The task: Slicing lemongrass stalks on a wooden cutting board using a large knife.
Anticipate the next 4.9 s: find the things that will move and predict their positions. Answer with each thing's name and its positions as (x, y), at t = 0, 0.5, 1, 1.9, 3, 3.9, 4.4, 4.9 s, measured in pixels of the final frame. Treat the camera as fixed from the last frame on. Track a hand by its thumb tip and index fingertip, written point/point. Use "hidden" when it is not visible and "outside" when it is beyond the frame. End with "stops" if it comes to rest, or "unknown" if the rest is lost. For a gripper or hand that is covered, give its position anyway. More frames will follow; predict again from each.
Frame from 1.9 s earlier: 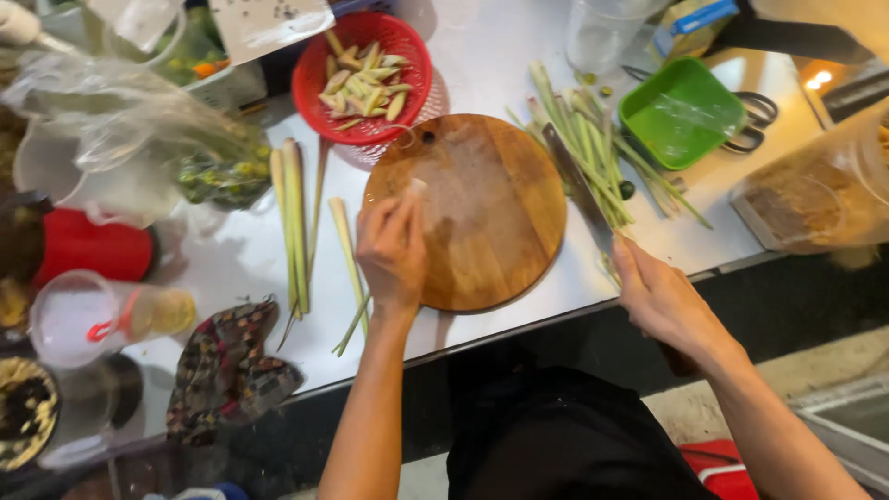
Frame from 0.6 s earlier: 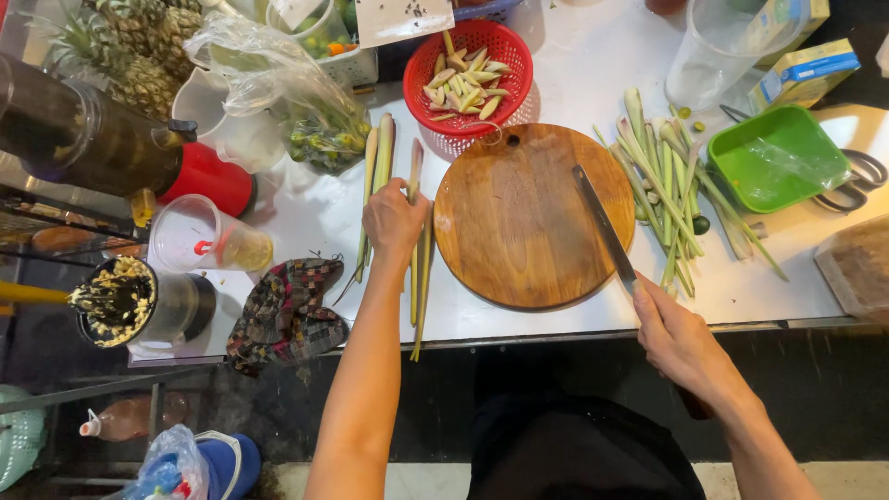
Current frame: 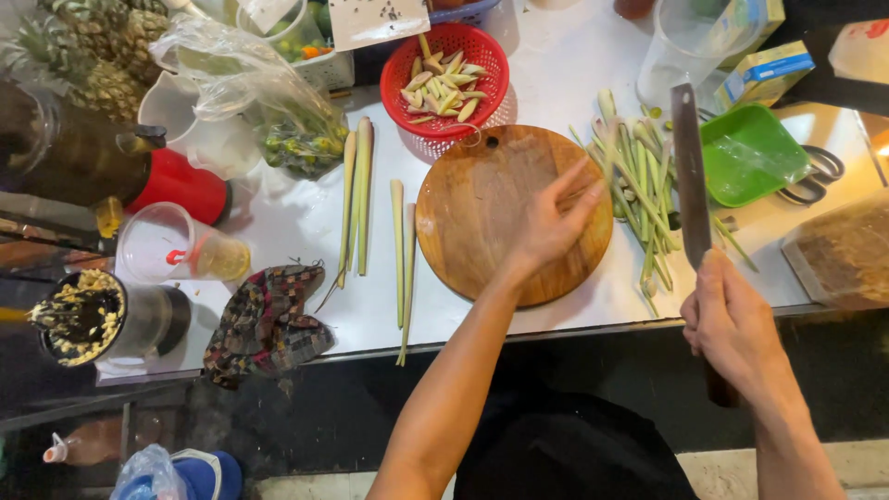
large knife with wooden handle: (696, 229) (624, 256) (607, 246) (592, 254) (581, 267) (583, 259) (583, 253) (655, 246)
thick lemongrass stalk: (363, 194) (362, 196) (507, 265) (505, 249) (495, 232) (496, 221) (498, 225) (523, 216)
left hand: (583, 186)/(572, 156) (375, 181)/(365, 183) (522, 271)/(525, 261) (561, 247)/(555, 232) (547, 251)/(550, 229) (549, 249)/(548, 230) (550, 252)/(548, 235) (538, 246)/(542, 209)
right hand: (705, 263)/(688, 293) (635, 288)/(625, 277) (615, 293)/(619, 258) (603, 284)/(600, 261) (593, 292)/(594, 279) (594, 286)/(594, 269) (593, 278)/(591, 265) (670, 260)/(653, 294)

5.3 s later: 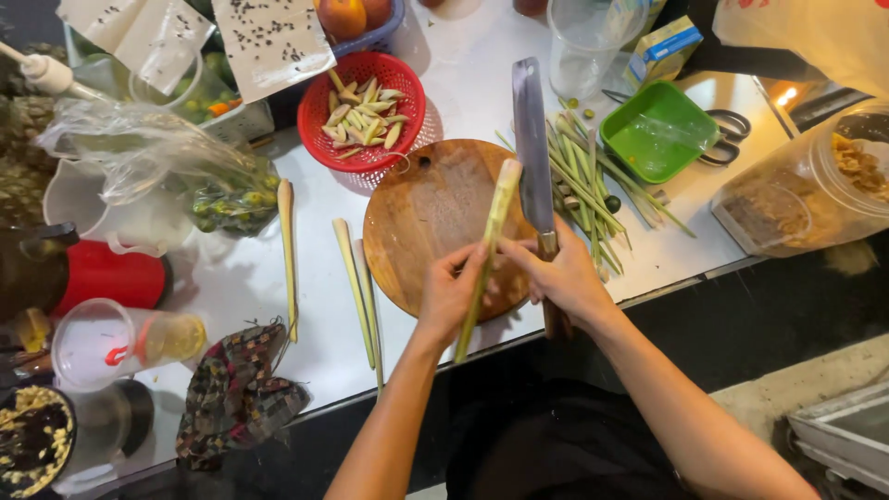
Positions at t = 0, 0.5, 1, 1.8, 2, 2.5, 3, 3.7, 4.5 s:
large knife with wooden handle: (539, 201) (556, 114) (528, 147) (529, 149) (526, 153) (524, 135) (533, 170) (607, 258) (526, 269)
thick lemongrass stalk: (488, 253) (448, 257) (483, 248) (482, 246) (483, 253) (458, 269) (326, 293) stops
long yellowish lemongrass stalk: (289, 257) (289, 257) (289, 257) (289, 257) (289, 257) (289, 257) (289, 257) (347, 250) (436, 291)
pale green lemongrass sheath: hidden hidden hidden hidden hidden (532, 225) (524, 177) stops
left hand: (482, 250)/(495, 260) (443, 253)/(450, 232) (490, 255)/(480, 227) (493, 260)/(482, 237) (495, 264)/(485, 241) (462, 263)/(472, 256) (324, 286)/(313, 285) (352, 246)/(345, 229) (471, 274)/(470, 259)
right hand: (505, 247)/(517, 214) (550, 182)/(567, 111) (498, 225)/(512, 161) (499, 224)/(511, 167) (500, 228)/(506, 168) (524, 204)/(523, 148) (533, 222)/(536, 173) (601, 289)/(602, 268) (545, 302)/(543, 278)

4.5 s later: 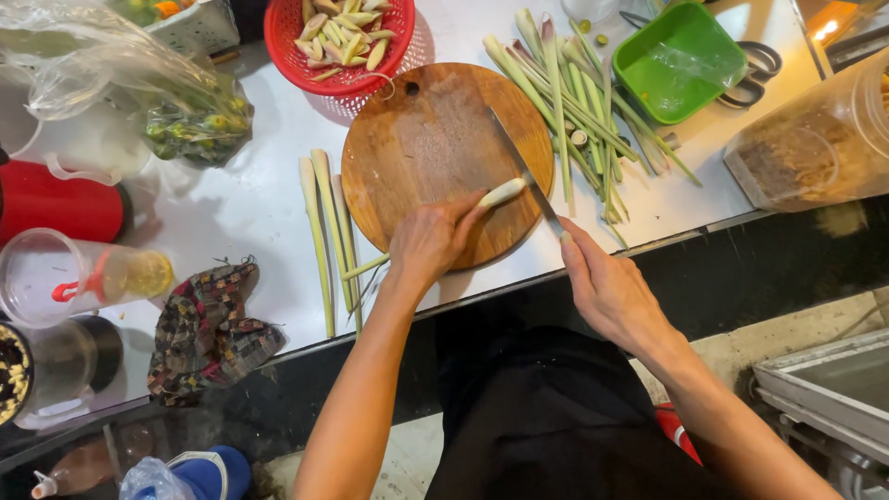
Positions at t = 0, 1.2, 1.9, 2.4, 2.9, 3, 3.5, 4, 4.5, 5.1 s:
large knife with wooden handle: (546, 208) (549, 227) (541, 203) (579, 181) (583, 58) (584, 57) (572, 68) (576, 67) (571, 72) (571, 75)
long yellowish lemongrass stalk: (442, 229) (431, 221) (438, 212) (447, 189) (499, 207) (501, 213) (497, 216) (497, 220) (501, 223) (504, 227)
left hand: (483, 212)/(481, 195) (478, 213)/(485, 189) (481, 206)/(480, 187) (476, 173)/(476, 156) (511, 171)/(517, 143) (505, 173)/(513, 148) (504, 182)/(505, 154) (500, 188)/(505, 157) (506, 195)/(509, 160) (494, 190)/(503, 168)
right hand: (567, 246)/(564, 219) (569, 254)/(558, 229) (562, 233)/(557, 207) (597, 216)/(588, 216) (538, 147)/(560, 88) (533, 149)/(558, 86) (530, 164)/(548, 95) (535, 165)/(553, 103) (536, 170)/(547, 91) (528, 168)/(548, 95)

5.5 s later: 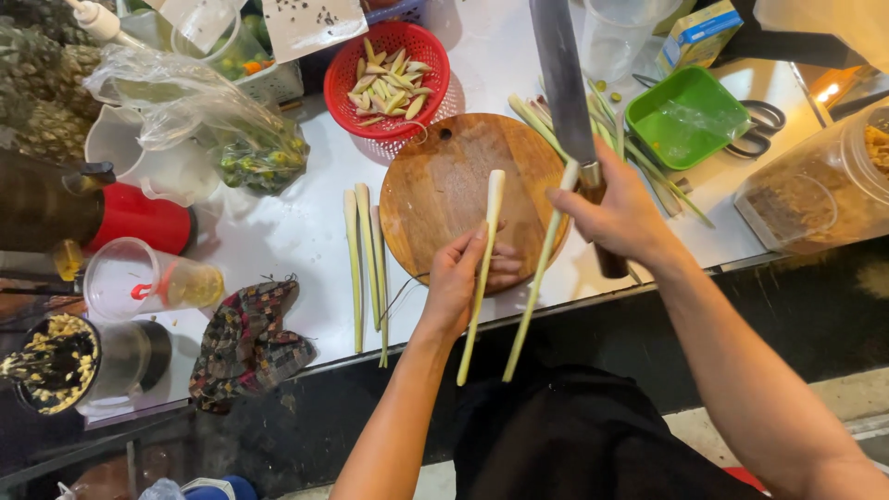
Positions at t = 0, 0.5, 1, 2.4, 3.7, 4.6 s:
large knife with wooden handle: (576, 132) (572, 172) (622, 230) (528, 239) (543, 269) (532, 257)
long yellowish lemongrass stalk: (482, 274) (430, 257) (449, 260) (512, 268) stops
long pale lemongrass sheath: (543, 264) (547, 151) (547, 151) hidden hidden hidden
left hand: (480, 229)/(503, 225) (426, 224)/(414, 211) (450, 226)/(442, 215) (511, 234)/(506, 204) (508, 242)/(502, 213) (508, 251)/(501, 222)
right hand: (553, 198)/(562, 130) (570, 209)/(577, 171) (604, 258)/(608, 239) (541, 271)/(542, 248) (556, 299)/(555, 274) (547, 290)/(547, 263)

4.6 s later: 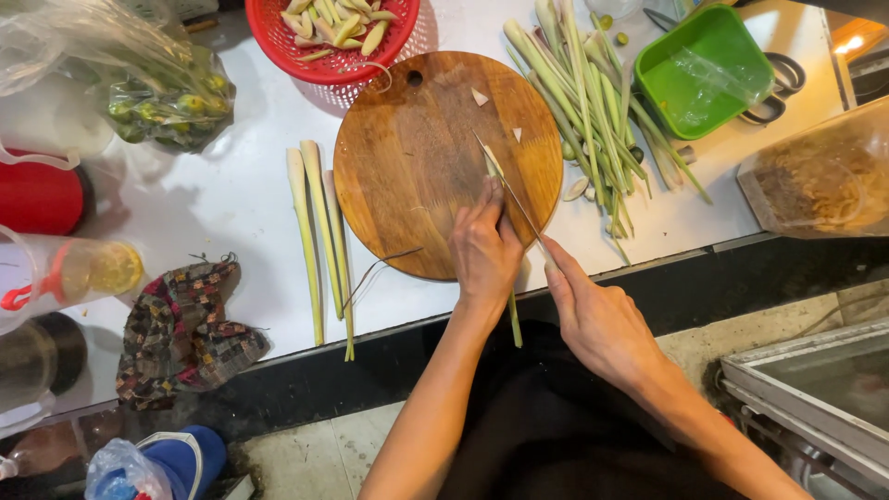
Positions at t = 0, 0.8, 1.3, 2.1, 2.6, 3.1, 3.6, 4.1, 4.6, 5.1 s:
large knife with wooden handle: (535, 232) (547, 229) (540, 251) (529, 234) (519, 216) (527, 232) (535, 248) (551, 237) (698, 190) (630, 199)
long yellowish lemongrass stalk: (503, 243) (506, 253) (506, 260) (496, 241) (501, 247) (497, 240) (499, 240) (474, 229) hidden hidden
lemongrass slices: hidden (521, 150) (521, 150) (521, 150) (521, 150) (521, 150) (521, 150) (521, 150) (521, 150) (526, 132)
left hand: (501, 216)/(494, 179) (503, 220)/(494, 183) (502, 220)/(496, 188) (496, 214)/(492, 177) (499, 216)/(498, 185) (498, 217)/(496, 195) (498, 217)/(496, 198) (474, 194)/(461, 178) (579, 166)/(584, 161) (525, 138)/(508, 129)
right hand: (553, 277)/(550, 236) (566, 278)/(562, 241) (560, 295)/(556, 252) (549, 278)/(545, 241) (532, 254)/(530, 220) (548, 281)/(544, 244) (557, 297)/(552, 257) (574, 271)/(564, 240) (702, 229)/(685, 197) (638, 241)/(630, 208)

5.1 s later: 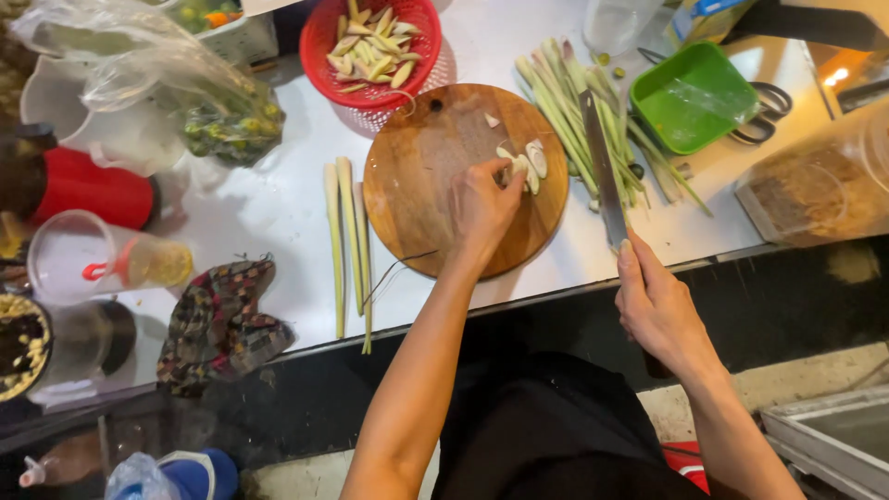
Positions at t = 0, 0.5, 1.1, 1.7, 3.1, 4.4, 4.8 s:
large knife with wooden handle: (614, 219) (521, 254) (534, 238) (525, 229) (514, 230) (528, 254) (518, 247)
slim lemongrass stalk with dry strand: (365, 264) (353, 273) (474, 253) (483, 260) (489, 258) (489, 266) (489, 271)
left hand: (523, 170)/(510, 164) (357, 236)/(348, 226) (486, 222)/(474, 198) (490, 219)/(477, 199) (491, 230)/(481, 191) (491, 224)/(488, 193) (492, 223)/(488, 200)
right hand: (621, 253)/(618, 230) (543, 282)/(534, 261) (543, 270)/(544, 244) (541, 270)/(544, 241) (529, 267)/(529, 241) (543, 283)/(540, 256) (533, 284)/(533, 254)

